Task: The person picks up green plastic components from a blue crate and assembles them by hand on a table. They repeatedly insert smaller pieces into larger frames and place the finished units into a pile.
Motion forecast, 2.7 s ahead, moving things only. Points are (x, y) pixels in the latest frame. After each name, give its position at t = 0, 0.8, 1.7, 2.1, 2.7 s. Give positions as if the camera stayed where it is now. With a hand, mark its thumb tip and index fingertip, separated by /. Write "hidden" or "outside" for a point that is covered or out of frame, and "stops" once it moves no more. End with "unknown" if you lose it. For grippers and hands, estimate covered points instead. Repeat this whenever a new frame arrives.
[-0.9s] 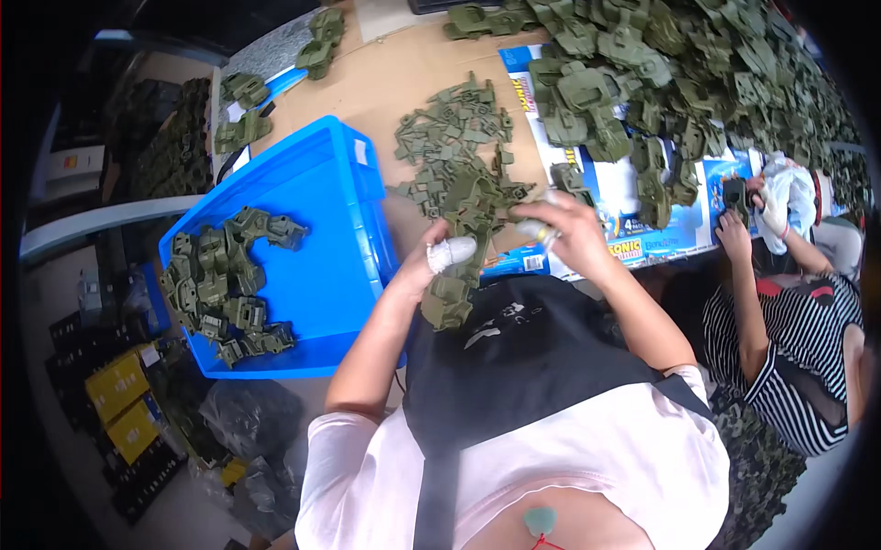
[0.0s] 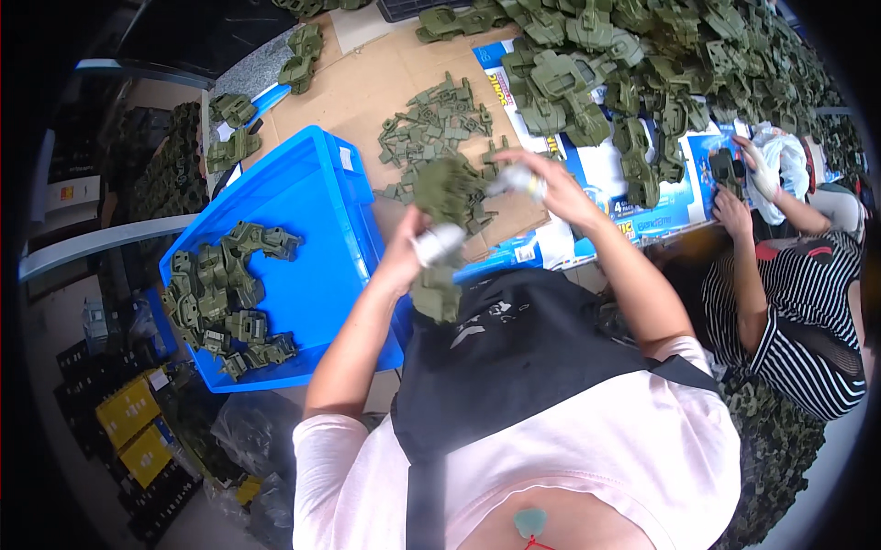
green plastic frame: (443, 231) (476, 259) (447, 216) (432, 209) (491, 281)
green plastic frame: (560, 184) (560, 184) (542, 175) (456, 226) (514, 289)
left hand: (452, 229)/(441, 196) (473, 228)/(489, 232) (448, 212)/(435, 186) (453, 213)/(432, 190) (491, 292)/(528, 245)
right hand: (507, 184)/(500, 169) (525, 297)/(500, 291) (553, 237)/(563, 190) (507, 259)/(494, 212) (537, 292)/(527, 252)

